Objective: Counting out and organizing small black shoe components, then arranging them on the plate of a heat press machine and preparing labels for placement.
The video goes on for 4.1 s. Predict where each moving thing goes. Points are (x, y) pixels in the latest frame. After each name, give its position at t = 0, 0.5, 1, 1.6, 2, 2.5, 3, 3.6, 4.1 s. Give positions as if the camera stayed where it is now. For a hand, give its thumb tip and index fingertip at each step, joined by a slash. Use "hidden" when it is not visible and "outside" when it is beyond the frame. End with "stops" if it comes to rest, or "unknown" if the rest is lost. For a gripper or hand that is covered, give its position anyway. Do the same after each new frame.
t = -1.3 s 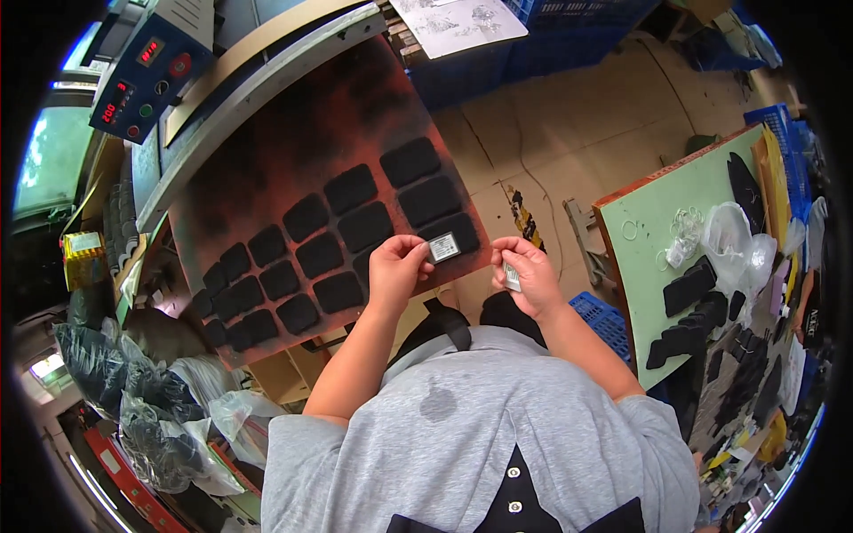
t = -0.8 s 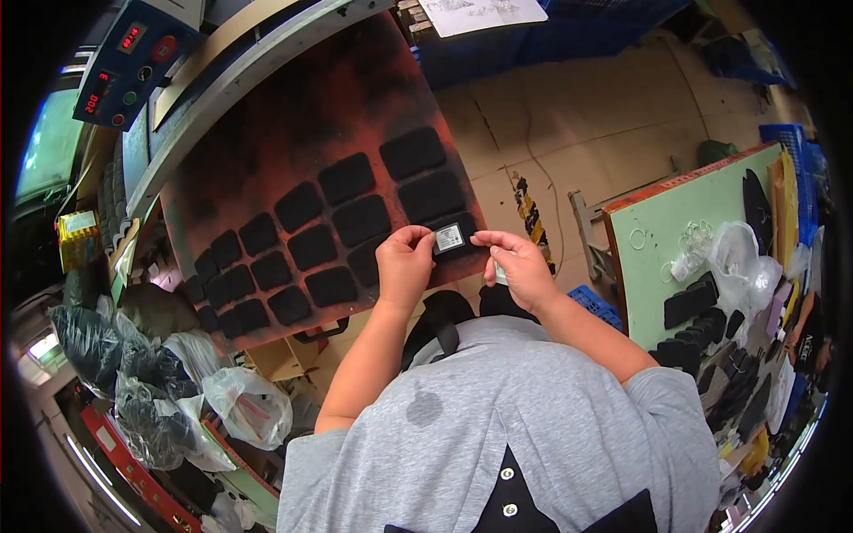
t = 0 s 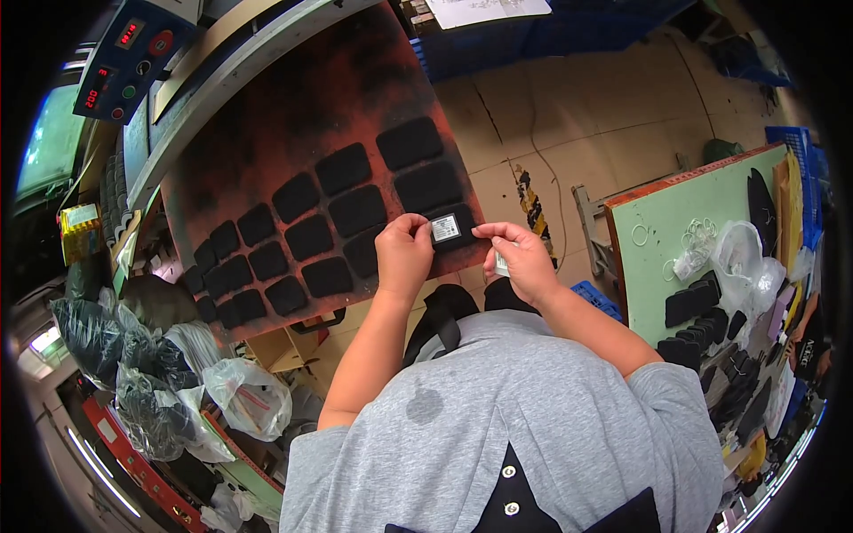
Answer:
stack of white labels: (501, 265) (494, 270) (487, 271) (484, 274) (485, 273) (499, 269) (499, 270) (497, 275) (481, 285)
right hand: (492, 238)/(478, 233) (485, 245)/(469, 240) (477, 247)/(462, 241) (475, 251)/(458, 244) (475, 249)/(460, 244) (490, 243)/(478, 238) (491, 244)/(478, 241) (491, 266)/(481, 246) (478, 273)/(468, 254)

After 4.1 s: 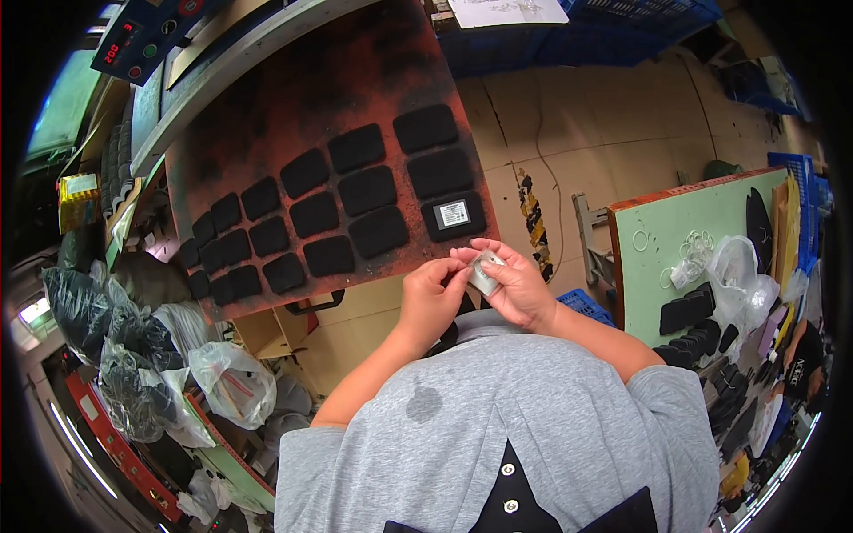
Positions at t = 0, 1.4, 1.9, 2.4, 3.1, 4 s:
stack of white labels: (485, 273) (486, 223) (485, 223) (486, 223) (481, 222) (472, 219)
left hand: (469, 272)/(465, 271) (424, 163)/(420, 162) unknown
right hand: (483, 261)/(474, 242) (485, 196)/(474, 184) (485, 195)/(474, 184) (486, 195)/(474, 184) (480, 195)/(468, 182) (469, 193)/(458, 178)

